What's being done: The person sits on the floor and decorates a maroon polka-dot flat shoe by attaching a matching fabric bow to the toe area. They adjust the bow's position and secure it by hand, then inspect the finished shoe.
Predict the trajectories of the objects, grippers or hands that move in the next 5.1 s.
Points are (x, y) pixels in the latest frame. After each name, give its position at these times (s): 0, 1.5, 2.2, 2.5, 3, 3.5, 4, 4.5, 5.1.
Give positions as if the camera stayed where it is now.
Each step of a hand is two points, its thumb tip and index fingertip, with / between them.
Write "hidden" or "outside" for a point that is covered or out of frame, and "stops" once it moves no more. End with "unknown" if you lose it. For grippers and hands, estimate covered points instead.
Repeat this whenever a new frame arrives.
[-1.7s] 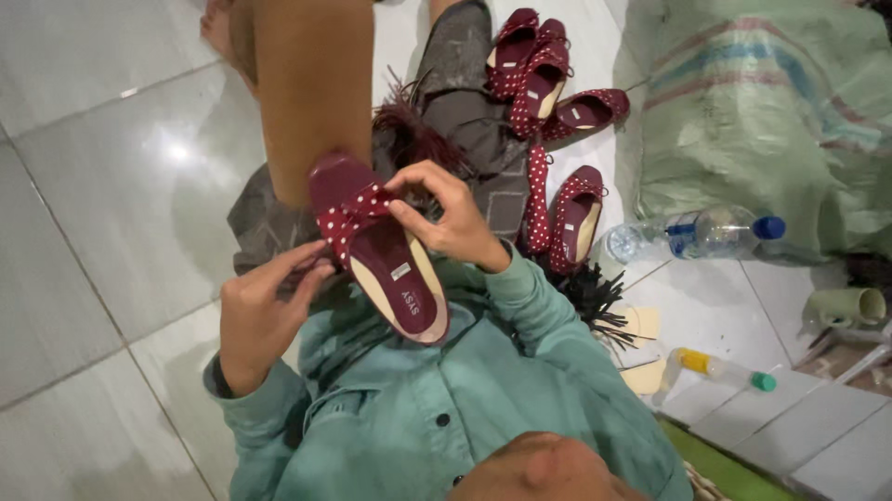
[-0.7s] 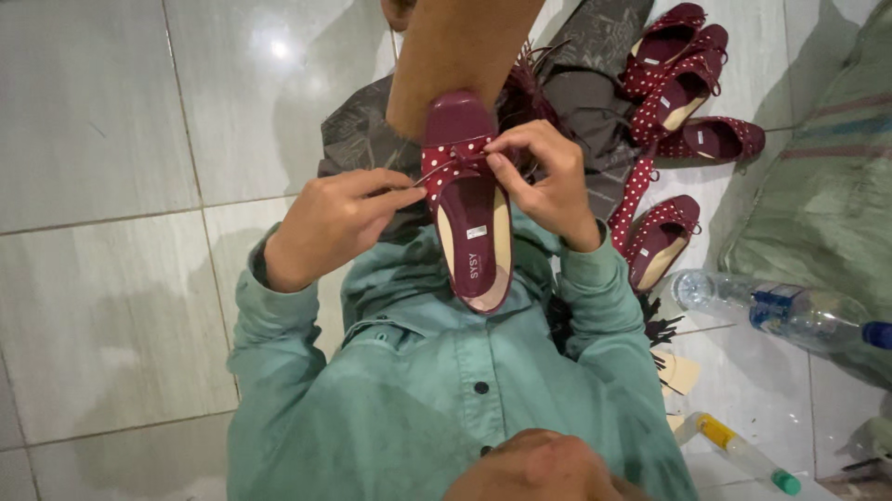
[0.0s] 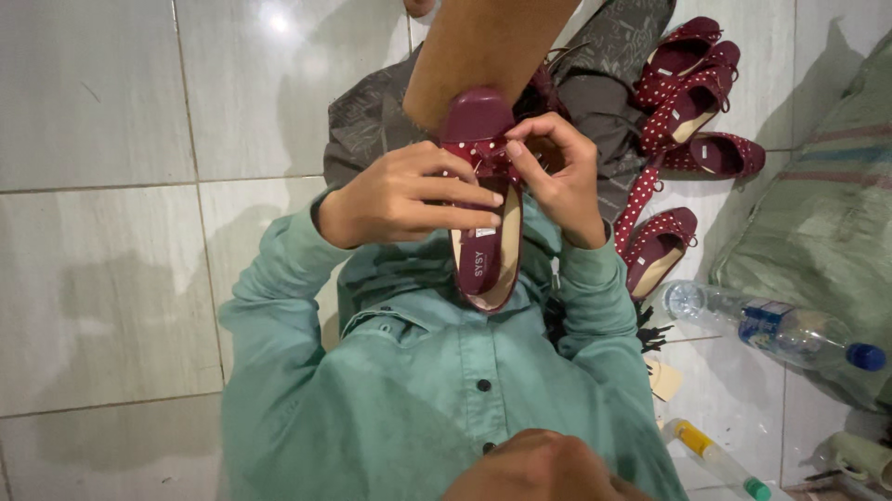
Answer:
left hand: (448, 209)/(486, 217) (457, 240)/(465, 236) (437, 240)/(451, 221) (393, 211)/(420, 210) (429, 211)/(452, 213) (448, 192)/(455, 182) (465, 169)/(454, 162) (475, 163)/(461, 157) (468, 154)/(456, 148)
right hand: (512, 144)/(513, 138) (511, 139)/(519, 137) (513, 144)/(517, 140) (516, 141)/(520, 138) (509, 160)/(511, 150) (508, 162)/(508, 143) (506, 154)/(510, 134) (510, 161)/(514, 133) (516, 153)/(519, 136)

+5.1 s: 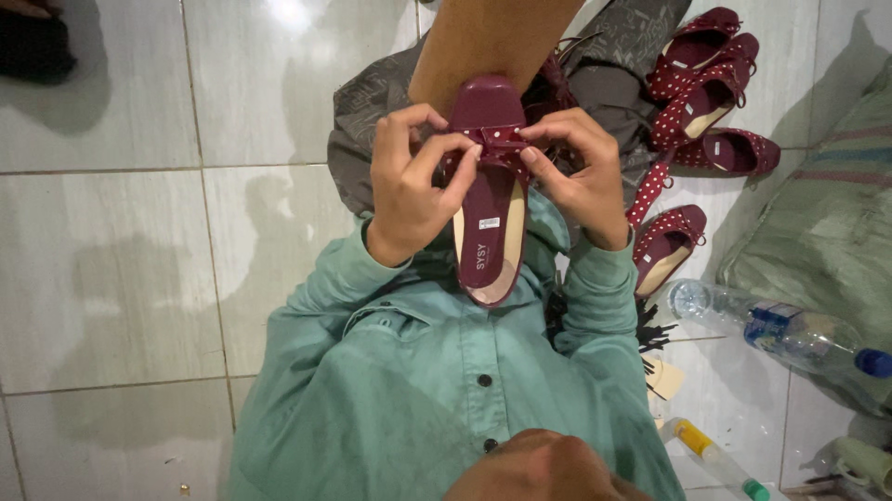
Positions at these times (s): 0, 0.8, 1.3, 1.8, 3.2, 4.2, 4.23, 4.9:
left hand: (474, 150)/(463, 144) (468, 141)/(452, 136) (462, 156)/(453, 150) (457, 158)/(445, 156) (479, 149)/(462, 144) (463, 160)/(450, 139) (463, 160)/(449, 140) (459, 150)/(452, 139)
right hand: (524, 150)/(527, 132) (535, 137)/(532, 127) (530, 141)/(525, 132) (525, 154)/(517, 140) (515, 141)/(507, 124) (510, 121)/(523, 116) (510, 120)/(522, 116) (515, 138)/(525, 132)

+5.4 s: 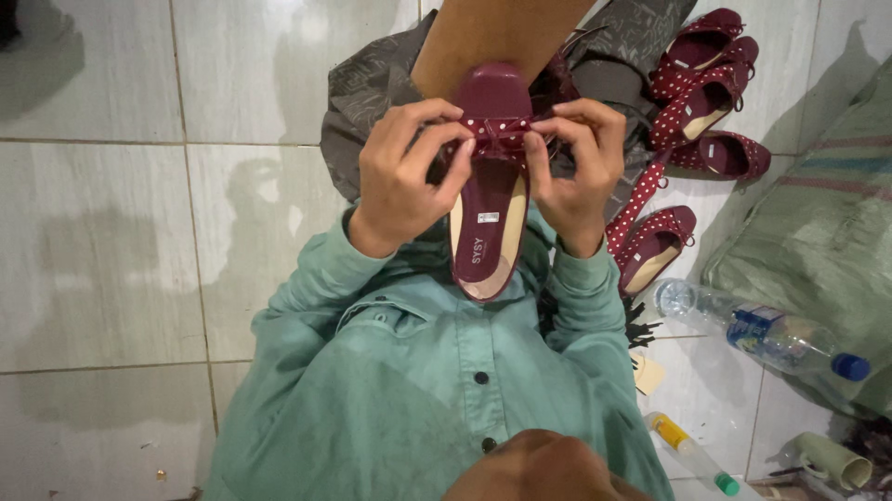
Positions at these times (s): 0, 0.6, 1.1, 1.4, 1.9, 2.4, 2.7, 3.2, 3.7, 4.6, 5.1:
left hand: (467, 140)/(465, 128) (464, 138)/(478, 121) (466, 134)/(477, 120) (464, 134)/(475, 120) (463, 138)/(478, 119) (469, 150)/(478, 127) (469, 149)/(477, 128) (466, 136)/(475, 116) (484, 130)/(478, 116) (474, 121)/(470, 103) (483, 127)/(473, 115)
right hand: (529, 131)/(544, 126) (506, 155)/(512, 144) (510, 145)/(518, 139) (514, 149)/(522, 140) (504, 150)/(517, 140) (515, 153)/(527, 152) (516, 154)/(527, 153) (511, 159)/(523, 146) (501, 150)/(511, 145) stops

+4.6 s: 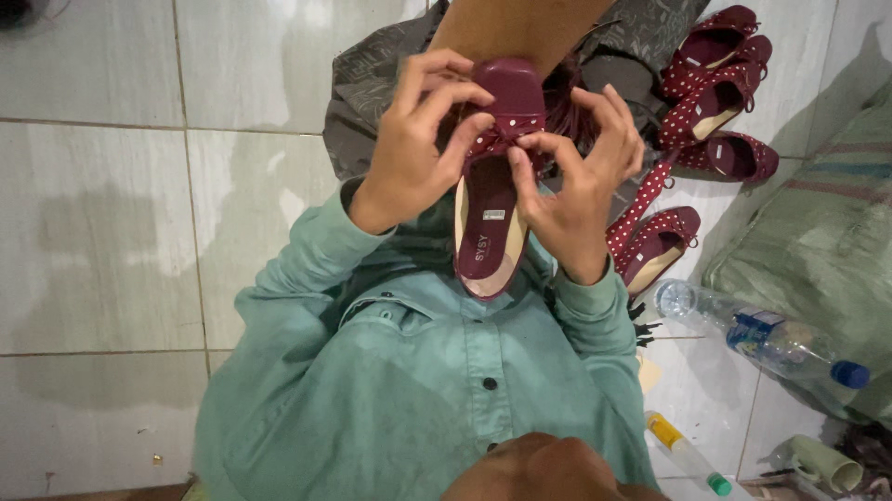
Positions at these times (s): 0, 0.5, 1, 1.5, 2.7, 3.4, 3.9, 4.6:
left hand: (487, 119)/(484, 101) (497, 126)/(487, 113) (491, 114)/(484, 108) (475, 107)/(475, 91) (483, 137)/(478, 125) (477, 117)/(478, 95) (478, 118)/(484, 107) (490, 136)/(503, 110)
right hand: (514, 154)/(527, 148) (512, 149)/(525, 151) (516, 151)/(527, 151) (553, 162)/(562, 155) (503, 139)/(511, 125) (540, 160)/(552, 152) (517, 154)/(528, 151) (519, 151)/(530, 150)

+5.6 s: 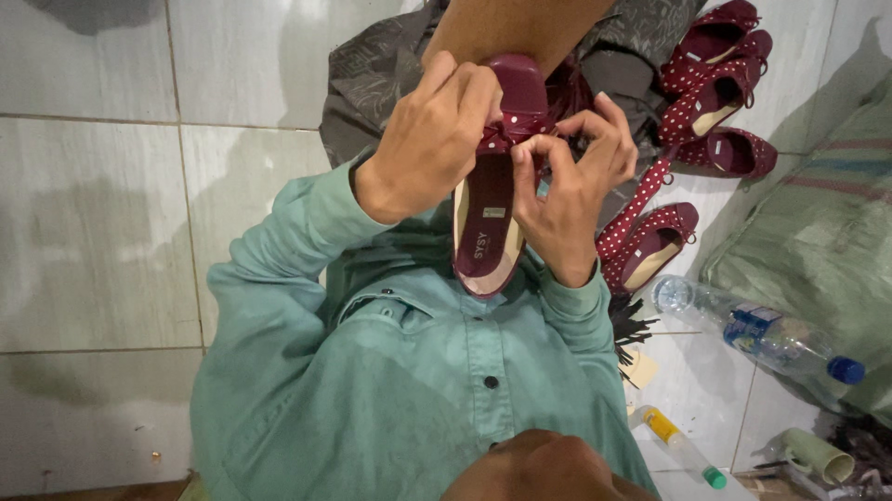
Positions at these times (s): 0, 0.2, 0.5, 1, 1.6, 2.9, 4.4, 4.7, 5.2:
maroon polka-dot flat shoe: (495, 174) (495, 174) (496, 173) (491, 192) (488, 190) (492, 181) stops
left hand: (481, 110)/(488, 104) (485, 109)/(486, 102) (482, 91)/(476, 72) (493, 117)/(485, 103) (487, 112)/(477, 101) (475, 134)/(468, 129) (468, 131)/(467, 113) (474, 151)/(470, 118) (468, 151)/(472, 117)
right hand: (517, 148)/(526, 153) (517, 146)/(528, 151) (526, 150)/(543, 146) (514, 137)/(520, 128) (506, 132)/(517, 125) (490, 157)/(510, 131) (543, 136)/(548, 124) (541, 141)/(548, 130) (548, 143)/(555, 130)

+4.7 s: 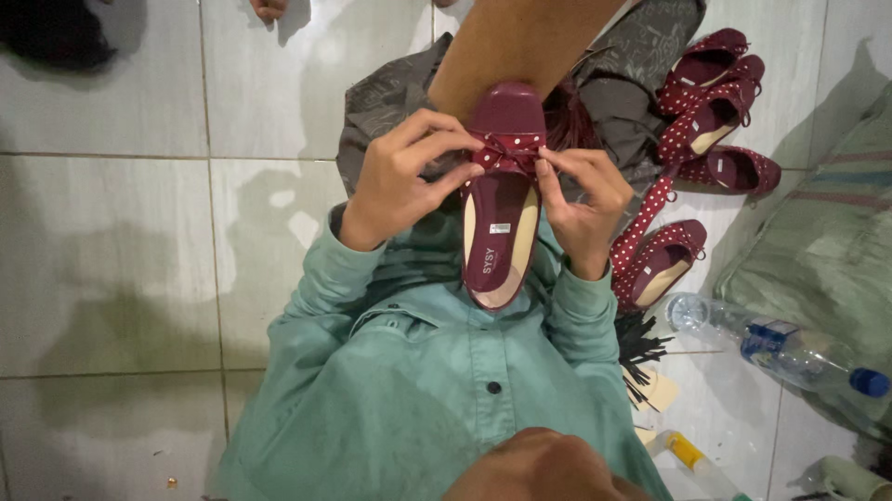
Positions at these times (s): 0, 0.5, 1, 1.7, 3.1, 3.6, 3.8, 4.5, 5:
left hand: (479, 170)/(475, 141) (474, 171)/(476, 141) (470, 164)/(467, 142) (481, 183)/(470, 140) (302, 498)/(513, 413) (496, 174)/(494, 160) (495, 161)/(495, 155) (495, 150)/(487, 141) (494, 160)/(493, 144)
right hand: (543, 158)/(548, 148) (550, 160)/(555, 147) (561, 145)/(564, 134) (542, 127)/(549, 114) (537, 207)/(566, 170) (536, 168)/(539, 156) (532, 157)/(542, 152) (552, 163)/(567, 157) (527, 161)/(539, 154)

